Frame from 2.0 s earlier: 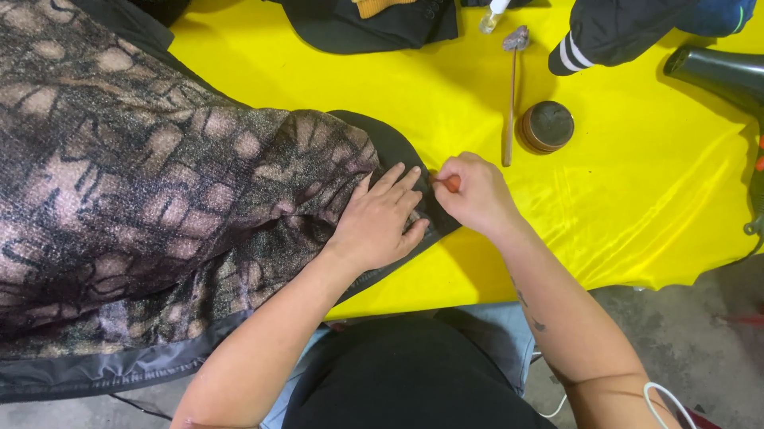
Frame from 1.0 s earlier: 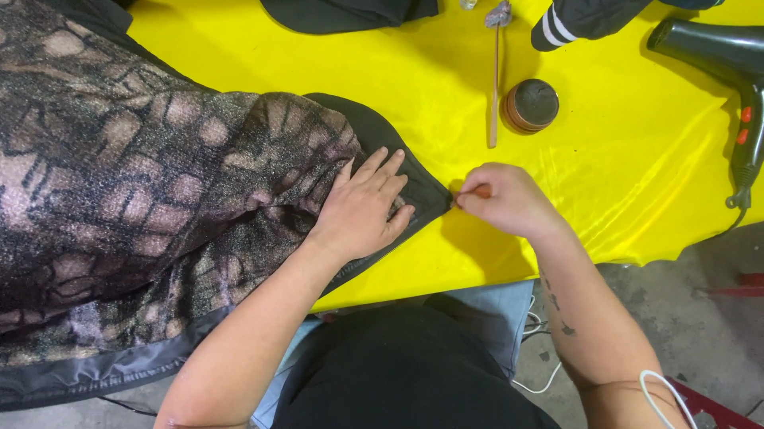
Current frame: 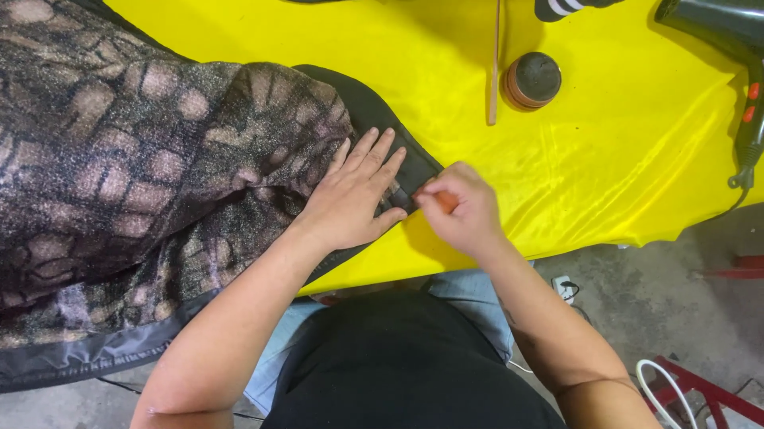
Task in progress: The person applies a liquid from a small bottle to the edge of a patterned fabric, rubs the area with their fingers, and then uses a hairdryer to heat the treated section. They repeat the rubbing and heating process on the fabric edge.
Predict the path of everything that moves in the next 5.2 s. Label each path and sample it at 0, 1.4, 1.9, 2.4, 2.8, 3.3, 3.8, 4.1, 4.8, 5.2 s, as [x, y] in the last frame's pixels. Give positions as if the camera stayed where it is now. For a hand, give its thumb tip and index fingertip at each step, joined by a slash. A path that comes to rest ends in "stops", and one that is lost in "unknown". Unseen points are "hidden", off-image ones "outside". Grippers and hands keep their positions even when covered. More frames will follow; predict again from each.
orange sponge: [445, 201] [504, 176] stops
black and gold hair dryer: [731, 26] outside outside outside outside outside outside outside [719, 159] outside
left hand: [405, 214]/[403, 152] [411, 211]/[411, 152] [414, 209]/[413, 155] [448, 145]/[408, 37] [447, 175]/[439, 115] [474, 145]/[461, 90] [487, 153]/[477, 100] [473, 171]/[465, 109] [435, 239]/[432, 180] [437, 213]/[427, 146]
right hand: [417, 196]/[425, 193] [722, 88]/[739, 126] outside outside/[734, 119] [660, 124]/outside [725, 63]/outside [714, 150]/outside [479, 198]/[555, 45] [533, 195]/[564, 129] [534, 215]/[580, 159]

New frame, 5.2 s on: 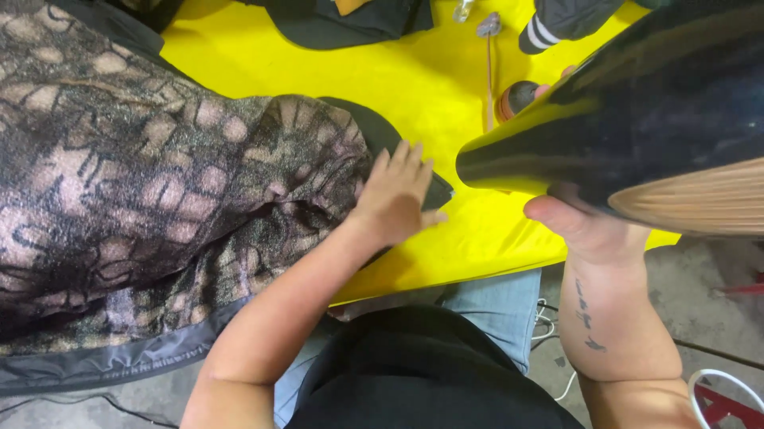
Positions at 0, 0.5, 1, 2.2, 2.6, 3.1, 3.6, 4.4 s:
black and gold hair dryer: [674, 129] [731, 93] [717, 70] [635, 66] [656, 70] [658, 73] [642, 76] [640, 85]
left hand: [449, 221]/[436, 161] [434, 215]/[447, 192] [444, 222]/[454, 200] [433, 215]/[432, 174] [424, 195]/[425, 200] [431, 203]/[430, 172] [428, 195]/[422, 198] [433, 204]/[431, 183]
right hand: [532, 198]/[565, 145] [524, 174]/[582, 92] [531, 162]/[572, 76] [515, 151]/[530, 106] [537, 141]/[552, 80] [534, 144]/[555, 100] [522, 156]/[548, 95] [533, 154]/[563, 72]

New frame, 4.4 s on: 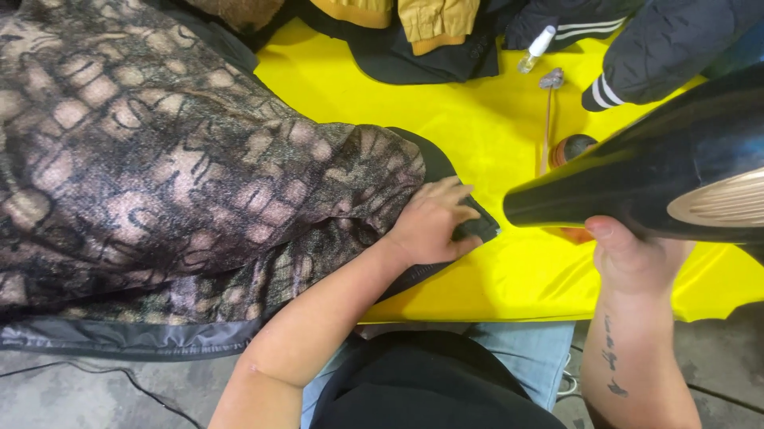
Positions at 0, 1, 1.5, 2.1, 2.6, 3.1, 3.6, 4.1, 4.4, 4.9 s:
black and gold hair dryer: [710, 169] hidden hidden [651, 179] [720, 179] [724, 179] [718, 176] [743, 164] [740, 168] [747, 161]
left hand: [477, 242]/[477, 221] [486, 250]/[488, 231] [485, 245]/[484, 244] [475, 228]/[481, 227] [452, 178]/[460, 178] [479, 249]/[480, 244] [480, 230]/[484, 231] [476, 238]/[480, 219] [477, 242]/[480, 222] [478, 229]/[469, 233]

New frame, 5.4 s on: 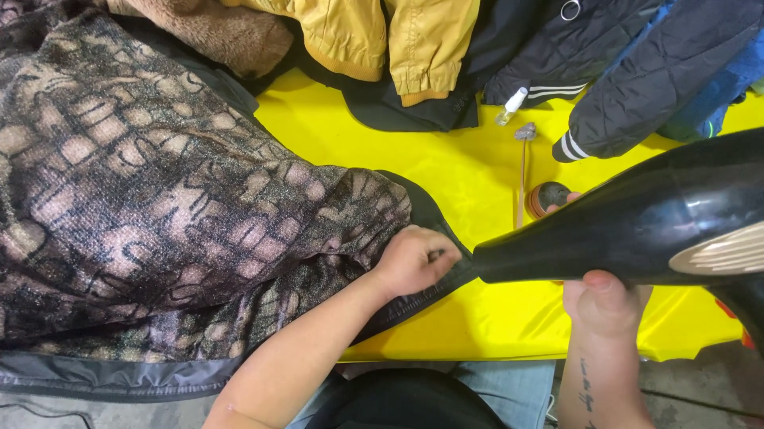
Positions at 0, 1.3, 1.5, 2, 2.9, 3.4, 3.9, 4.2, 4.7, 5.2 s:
black and gold hair dryer: [683, 214] [686, 213] [681, 212] [663, 213] [679, 214] [693, 225] [704, 220] [708, 218] [711, 229] [715, 234]
left hand: [456, 254]/[458, 258] [455, 272]/[460, 258] [457, 290]/[466, 266] [451, 249]/[459, 248] [453, 271]/[445, 274] [443, 232]/[445, 235] [455, 284]/[463, 254] [443, 250]/[456, 249] [450, 251]/[456, 248] [454, 262]/[460, 250]
right hand: [601, 267]/[611, 192] [606, 258]/[630, 191] [604, 249]/[625, 176] [595, 256]/[624, 185] [605, 258]/[657, 185] [625, 259]/[664, 186] [620, 264]/[670, 193] [633, 261]/[671, 180] [661, 261]/[701, 189] [660, 267]/[700, 188]

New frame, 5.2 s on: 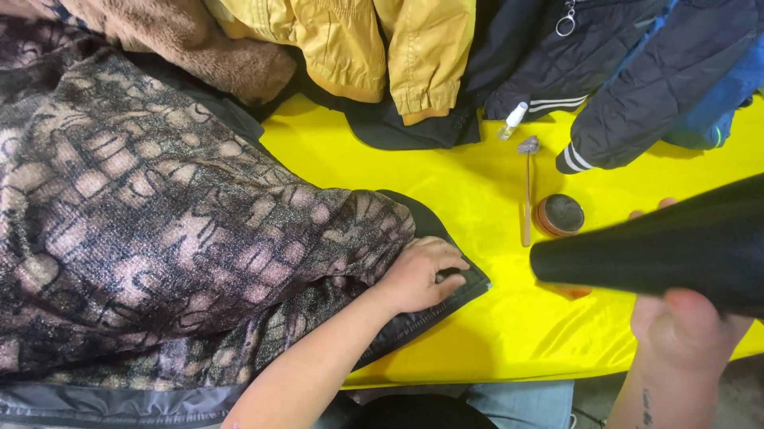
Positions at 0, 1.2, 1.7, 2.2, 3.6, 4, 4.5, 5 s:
black and gold hair dryer: [731, 247] outside [705, 229] [689, 239] outside [738, 270] [706, 258] [680, 262]
left hand: [463, 279]/[469, 266] [461, 266]/[464, 265] [457, 268]/[461, 266] [469, 310]/[468, 268] [473, 347]/[484, 298] [461, 306]/[455, 249] [462, 306]/[456, 257] [459, 305]/[457, 258]
right hand: [676, 282]/[711, 199] [603, 276]/[669, 228] [546, 270]/[590, 235] [540, 270]/[576, 237] [676, 318]/[748, 255] [686, 322]/[738, 232] [639, 308]/[661, 225] [651, 307]/[674, 225]

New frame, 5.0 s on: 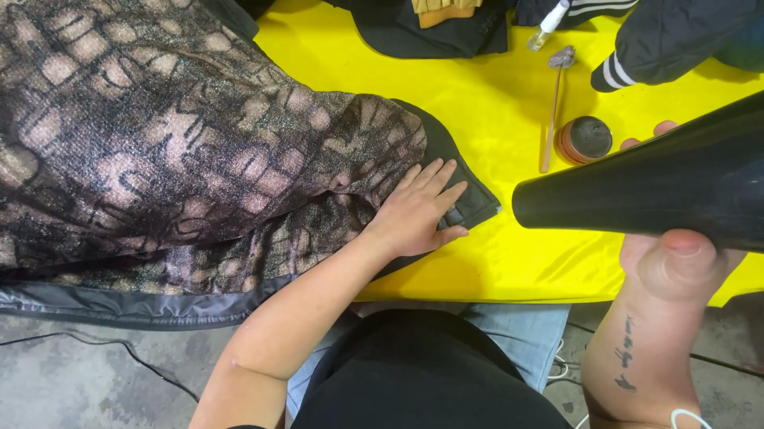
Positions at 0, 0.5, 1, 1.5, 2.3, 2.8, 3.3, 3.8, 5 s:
black and gold hair dryer: [726, 181] outside outside outside outside outside outside outside outside
left hand: [465, 232]/[466, 184] [463, 225]/[470, 195] [461, 228]/[464, 223] [439, 209]/[456, 220] [440, 203]/[455, 214] [441, 206]/[455, 214] [438, 206]/[448, 219] [439, 206]/[451, 217] [443, 208]/[454, 217]
right hand: [678, 231]/[728, 138] [666, 233]/[714, 146] [676, 231]/[733, 136] [643, 232]/[694, 147] [641, 233]/[697, 147] [629, 231]/[695, 154] [649, 227]/[739, 145] [681, 227]/[758, 121] [654, 232]/[742, 147]

